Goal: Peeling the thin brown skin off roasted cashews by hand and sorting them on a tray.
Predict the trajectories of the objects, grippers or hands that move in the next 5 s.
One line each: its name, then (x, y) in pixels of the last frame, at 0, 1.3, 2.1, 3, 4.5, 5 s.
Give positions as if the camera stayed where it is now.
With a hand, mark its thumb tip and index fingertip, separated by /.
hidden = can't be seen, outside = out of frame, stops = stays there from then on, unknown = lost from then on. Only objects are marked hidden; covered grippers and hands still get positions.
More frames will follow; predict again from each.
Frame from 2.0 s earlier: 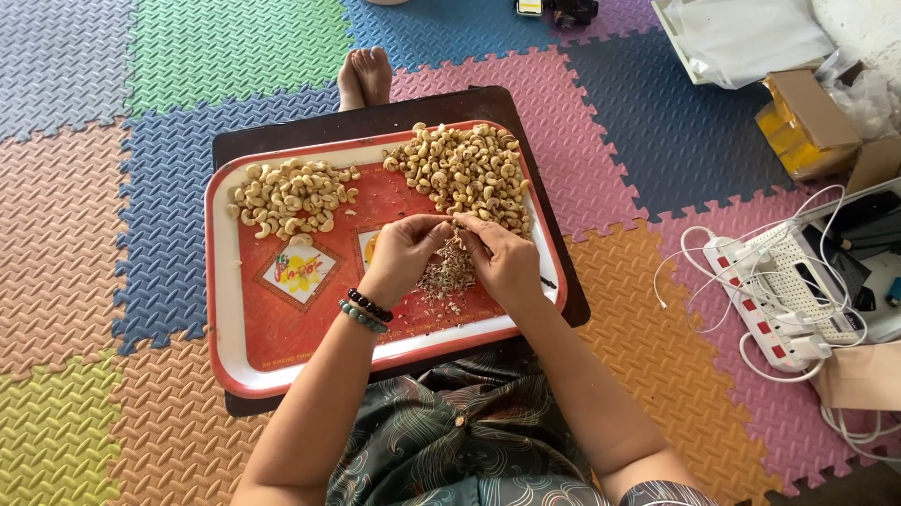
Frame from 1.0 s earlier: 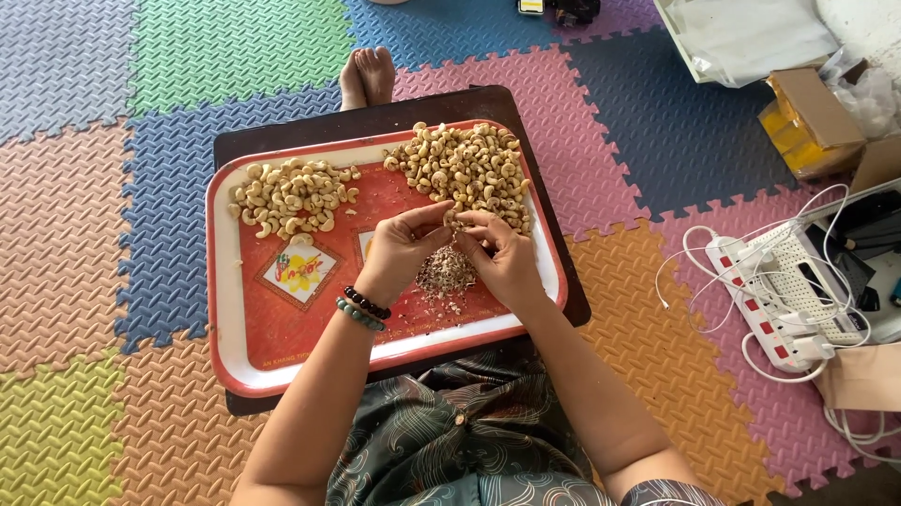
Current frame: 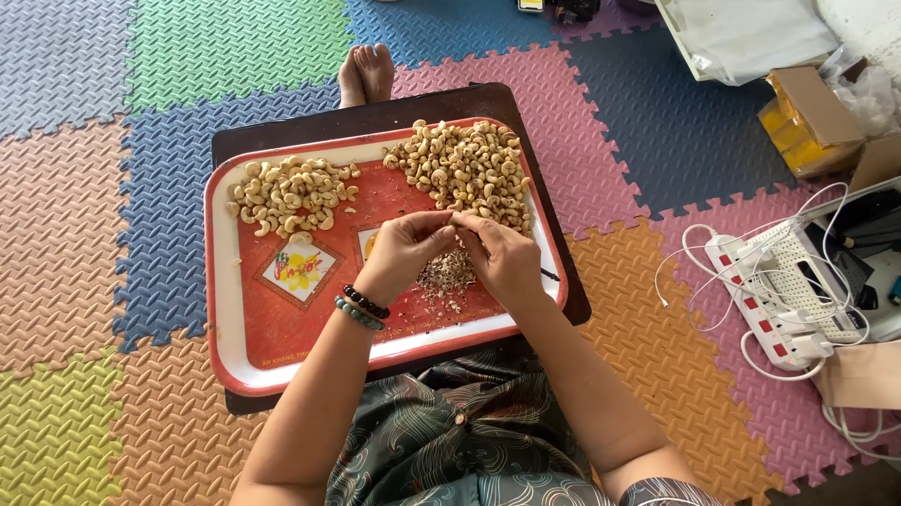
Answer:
left hand: (450, 229)/(451, 214) (452, 230)/(449, 205) (451, 228)/(447, 209) (439, 212)/(448, 220) (448, 215)/(451, 198) (450, 216)/(450, 198)
right hand: (457, 230)/(453, 217) (459, 233)/(456, 213) (461, 231)/(454, 212) (458, 231)/(452, 209) (481, 221)/(476, 204) (469, 226)/(462, 205)

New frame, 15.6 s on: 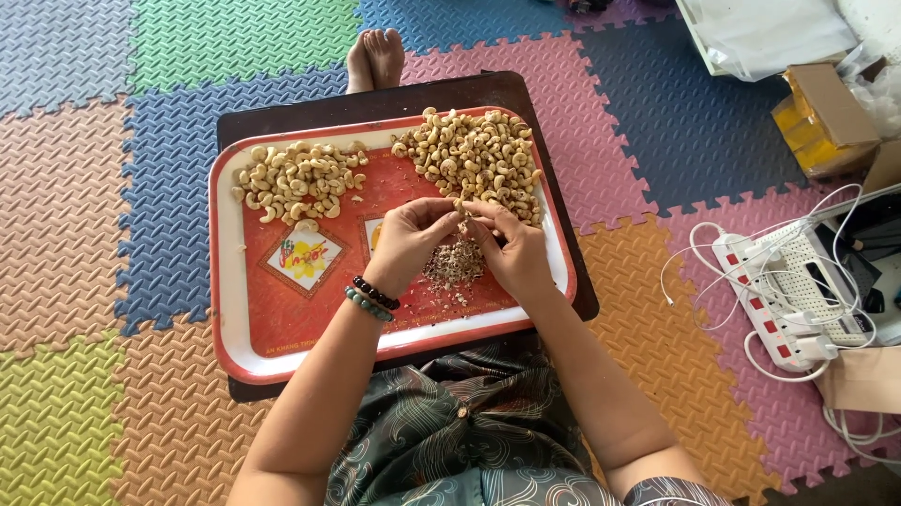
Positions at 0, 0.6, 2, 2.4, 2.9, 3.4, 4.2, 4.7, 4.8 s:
small black-handled knife: (498, 238) (499, 241) (502, 238) (498, 238) (497, 240) (501, 240) (520, 233) (513, 233) (506, 237)
left hand: (456, 213)/(454, 203) (454, 213)/(453, 204) (451, 209)/(453, 196) (447, 207)/(452, 196) (449, 213)/(453, 202) (445, 214)/(452, 204) (429, 187)/(437, 179) (450, 201)/(455, 185) (447, 209)/(459, 192)
right hand: (465, 223)/(463, 206) (469, 218)/(463, 206) (470, 218)/(464, 210) (468, 223)/(467, 206) (462, 222)/(459, 206) (470, 219)/(466, 202) (498, 208)/(496, 189) (491, 213)/(487, 191) (483, 216)/(476, 195)

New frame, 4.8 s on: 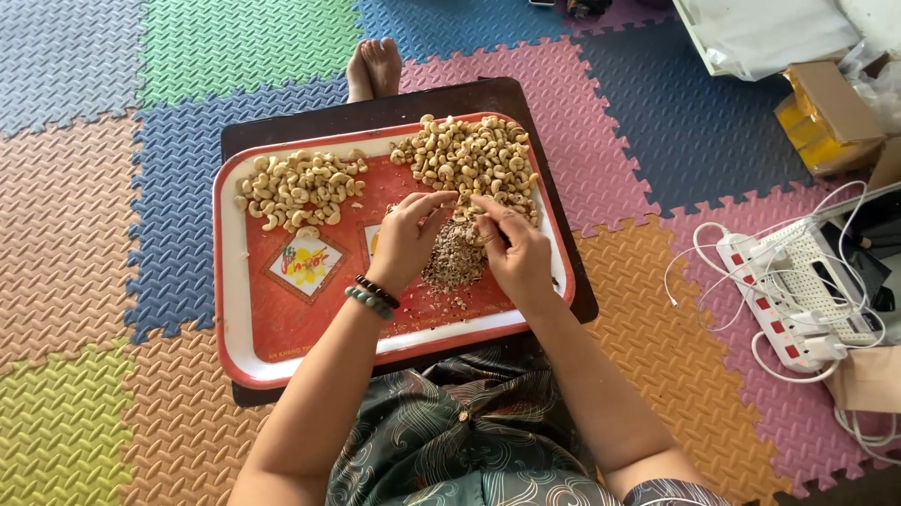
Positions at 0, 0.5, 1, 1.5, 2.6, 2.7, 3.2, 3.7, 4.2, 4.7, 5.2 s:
left hand: (446, 212)/(457, 196) (451, 215)/(456, 197) (459, 220)/(456, 203) (457, 218)/(455, 204) (448, 213)/(450, 213) (448, 212)/(449, 207) (449, 215)/(452, 206) (456, 220)/(457, 210) (444, 209)/(445, 204) stops
right hand: (480, 219)/(473, 198) (469, 224)/(465, 204) (469, 223)/(465, 202) (469, 222)/(463, 202) (472, 228)/(462, 208) (475, 225)/(463, 205) (466, 226)/(461, 207) (462, 225)/(462, 211) (464, 226)/(458, 209) (473, 222)/(463, 209) (466, 226)/(460, 210)

